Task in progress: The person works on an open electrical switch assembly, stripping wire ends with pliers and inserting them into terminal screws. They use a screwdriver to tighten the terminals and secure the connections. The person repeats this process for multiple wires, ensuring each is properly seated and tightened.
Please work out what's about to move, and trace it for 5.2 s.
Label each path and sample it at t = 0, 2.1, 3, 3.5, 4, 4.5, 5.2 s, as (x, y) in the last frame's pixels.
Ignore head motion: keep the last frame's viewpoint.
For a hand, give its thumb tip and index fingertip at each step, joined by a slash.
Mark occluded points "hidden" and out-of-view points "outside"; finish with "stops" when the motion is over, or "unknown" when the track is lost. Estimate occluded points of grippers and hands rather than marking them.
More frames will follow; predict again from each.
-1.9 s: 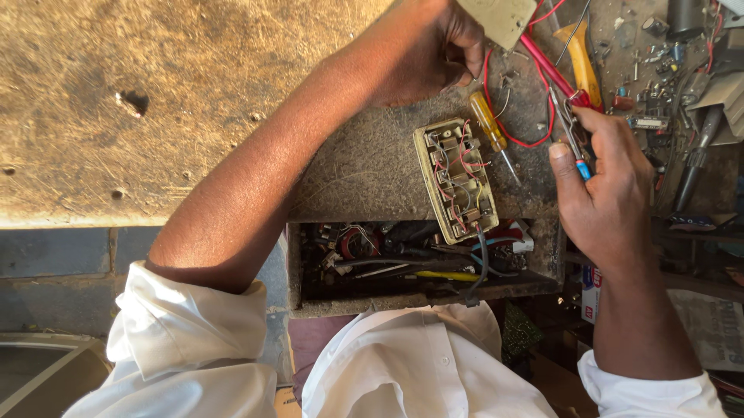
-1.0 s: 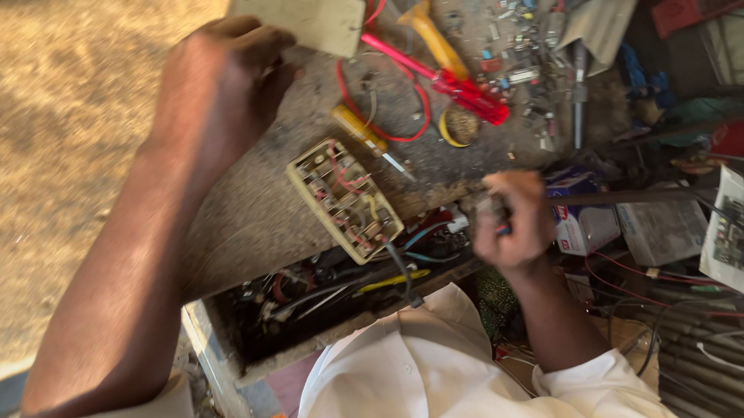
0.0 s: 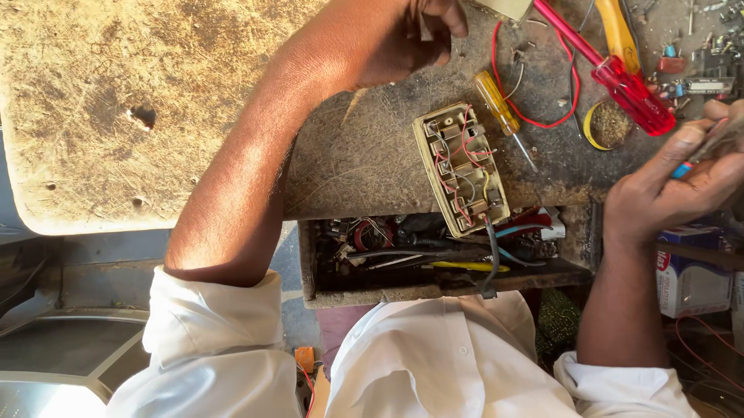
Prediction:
pliers with blue and red handles: (704, 151) (575, 42) outside outside outside outside outside
beige rectangular cover plate: (505, 6) outside outside outside outside stops
short white wire: hidden (472, 26) outside outside outside outside outside
small metal terminal: hidden (474, 50) (469, 39) (470, 7) (462, 31) hidden hidden
left hand: (442, 45)/(454, 28) outside outside outside outside outside outside
right hand: (691, 131)/(715, 117) (521, 36)/(547, 17) outside outside outside outside outside

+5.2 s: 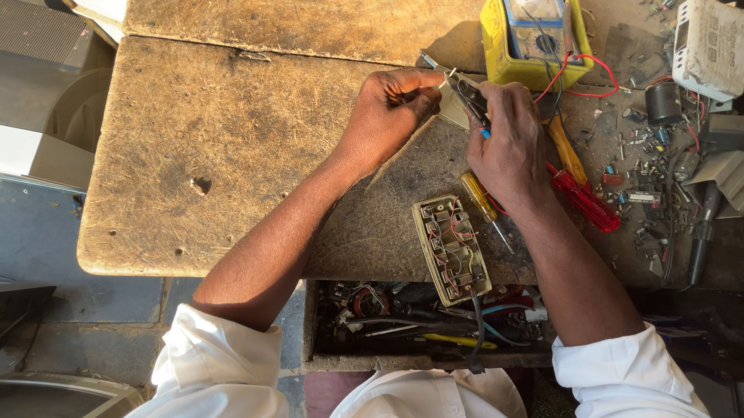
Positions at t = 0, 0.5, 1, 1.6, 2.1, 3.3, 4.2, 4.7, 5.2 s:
pliers with blue and red handles: (477, 114) (472, 121) (467, 122) (465, 117) (539, 87) (478, 122) (473, 122) (474, 123) (491, 108)
short white wire: (448, 78) hidden hidden (432, 82) (416, 81) hidden (441, 82) (443, 84) (426, 76)
left hand: (434, 99)/(441, 81) (427, 101)/(431, 97) (416, 105)/(413, 109) (453, 112)/(426, 95) (439, 84)/(408, 98) (421, 94)/(414, 103) (435, 99)/(456, 64) (437, 102)/(458, 66) (422, 87)/(439, 60)
right hand: (473, 115)/(483, 87) (470, 123)/(478, 111) (464, 126)/(473, 114) (464, 124)/(473, 105) (514, 88)/(516, 85) (469, 129)/(480, 107) (465, 126)/(477, 97) (464, 128)/(476, 102) (480, 114)/(493, 89)

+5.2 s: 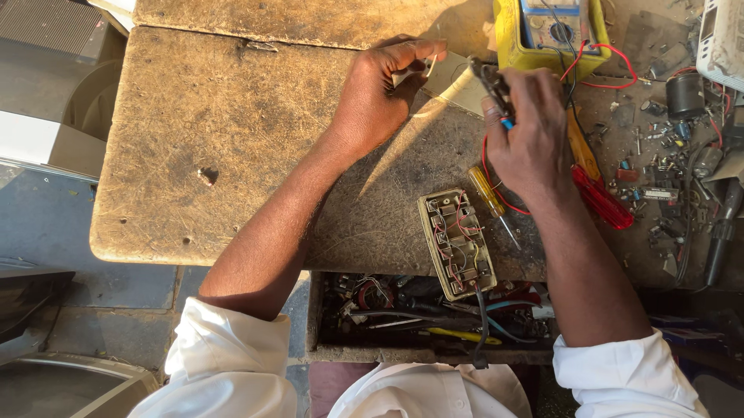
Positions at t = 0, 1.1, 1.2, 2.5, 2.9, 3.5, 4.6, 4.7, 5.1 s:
pliers with blue and red handles: (499, 100) (484, 110) (486, 112) (661, 64) (612, 101) (558, 143) (656, 157) (671, 165) (663, 169)
short white wire: (431, 66) (451, 80) (452, 80) (473, 97) (458, 123) (451, 143) hidden hidden hidden
left hand: (428, 77)/(445, 49) (447, 95)/(451, 88) (448, 94)/(452, 89) (465, 109)/(469, 113) (450, 129)/(452, 124) (434, 145)/(439, 140) (459, 190)/(469, 179) (464, 184)/(472, 170) (463, 170)/(469, 158)
right hand: (487, 105)/(501, 79) (482, 117)/(493, 91) (482, 117)/(494, 96) (650, 63)/(691, 43) (585, 103)/(612, 92) (591, 93)/(603, 110) (644, 155)/(653, 142) (650, 163)/(660, 152) (643, 172)/(665, 164)

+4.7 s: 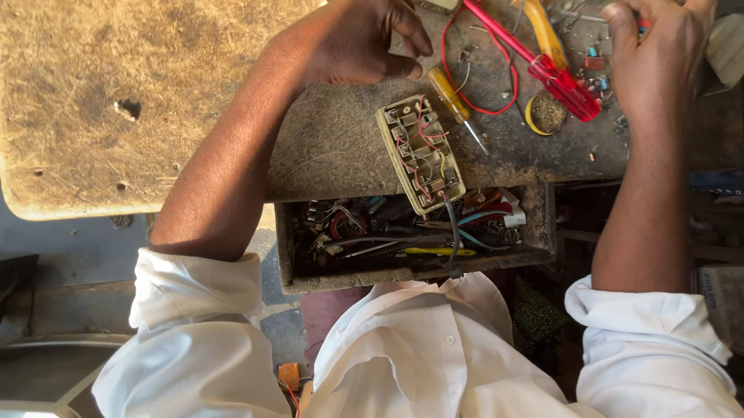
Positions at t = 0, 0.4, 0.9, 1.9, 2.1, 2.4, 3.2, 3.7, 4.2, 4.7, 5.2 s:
pliers with blue and red handles: (642, 26) (633, 32) outside (516, 132) (494, 133) (467, 129) (460, 126) (459, 121) (492, 115) (527, 109) (494, 114)
left hand: (418, 74)/(426, 55) (416, 59)/(422, 44) (405, 108)/(414, 85) (417, 113)/(423, 99) (424, 114)/(429, 98) (428, 111)/(437, 83) (425, 110)/(434, 86) (422, 115)/(427, 99) (422, 112)/(427, 104) (420, 112)/(438, 91) (415, 56)/(429, 48)
right hand: (619, 27)/(631, 12) (612, 39)/(635, 25) (699, 57)/(664, 58) (498, 129)/(511, 95) (484, 132)/(499, 100) (465, 134)/(476, 100) (466, 125)/(470, 103) (464, 123)/(471, 104) (530, 79)/(540, 79) (508, 113)/(541, 87) (478, 115)/(516, 81)

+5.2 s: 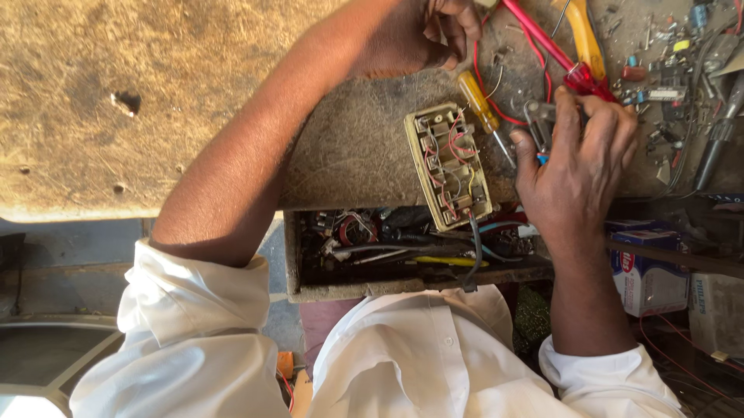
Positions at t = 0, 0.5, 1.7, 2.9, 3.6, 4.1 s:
pliers with blue and red handles: (539, 137) (536, 118) (528, 165) stops
small metal terminal: hidden hidden (480, 100) (481, 99) (459, 98) (483, 89)
left hand: (455, 65)/(472, 58) (434, 33)/(454, 21) (441, 102)/(463, 79) (440, 110)/(465, 83) (435, 95)/(444, 74) (439, 87)/(448, 78)
right hand: (521, 135)/(566, 101) (523, 128)/(564, 92) (482, 110)/(486, 91) (486, 105)/(483, 91) (473, 105)/(461, 88) (488, 95)/(492, 82)

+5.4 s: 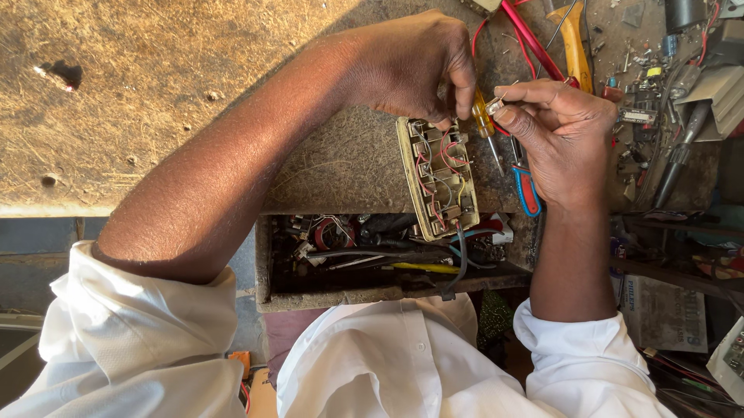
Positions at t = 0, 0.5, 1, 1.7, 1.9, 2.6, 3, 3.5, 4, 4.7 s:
small yellow-handled screwdriver: (485, 123) (485, 123) (485, 123) (485, 123) (485, 123) (485, 123) (485, 123) (485, 123) (474, 120) (452, 106)
small metal terminal: (495, 106) (474, 112) (459, 118) (447, 121) (445, 123) (450, 122) (450, 122) (445, 123) (445, 123) hidden
left hand: (448, 126)/(466, 117) (443, 122)/(454, 115) (436, 121)/(444, 113) (434, 121)/(443, 115) (433, 122)/(442, 115) (432, 121)/(441, 114) (442, 122)/(449, 115) (439, 115)/(440, 99) (445, 80)/(432, 56) (480, 220)/(430, 134)
right hand: (497, 111)/(504, 89) (479, 118)/(485, 100) (463, 126)/(471, 105) (456, 127)/(457, 106) (459, 127)/(456, 112) (460, 125)/(461, 102) (460, 124)/(463, 100) (456, 116)/(454, 95) (468, 122)/(465, 105) (454, 131)/(448, 114)

